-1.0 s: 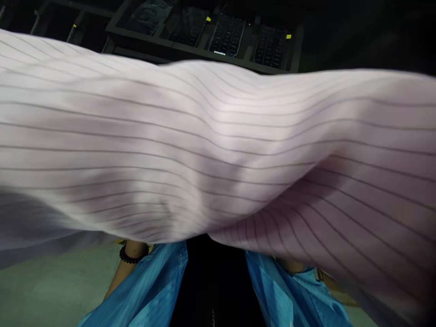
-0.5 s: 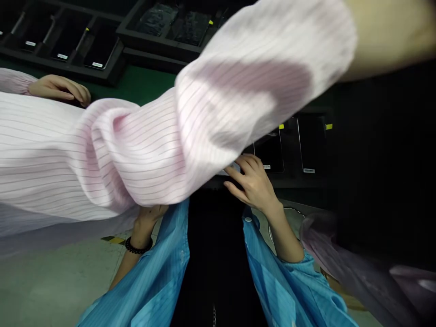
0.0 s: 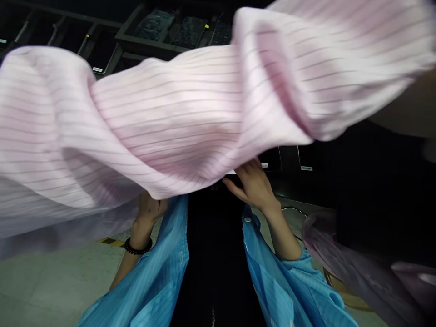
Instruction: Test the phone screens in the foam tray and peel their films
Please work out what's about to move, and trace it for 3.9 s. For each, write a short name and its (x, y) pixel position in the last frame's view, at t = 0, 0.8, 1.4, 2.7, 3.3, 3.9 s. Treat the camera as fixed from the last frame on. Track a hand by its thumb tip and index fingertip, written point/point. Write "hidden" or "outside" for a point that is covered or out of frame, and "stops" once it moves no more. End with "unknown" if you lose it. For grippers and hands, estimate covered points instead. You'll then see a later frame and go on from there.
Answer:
left hand: (175, 185)/(168, 171) (167, 186)/(172, 161) (184, 157)/(186, 137) (180, 158)/(181, 134) (179, 158)/(179, 134) (176, 157)/(175, 133)
right hand: (223, 180)/(220, 158) (223, 177)/(219, 158) (239, 153)/(235, 143) (236, 159)/(228, 162) (240, 157)/(231, 162) (239, 151)/(234, 141)

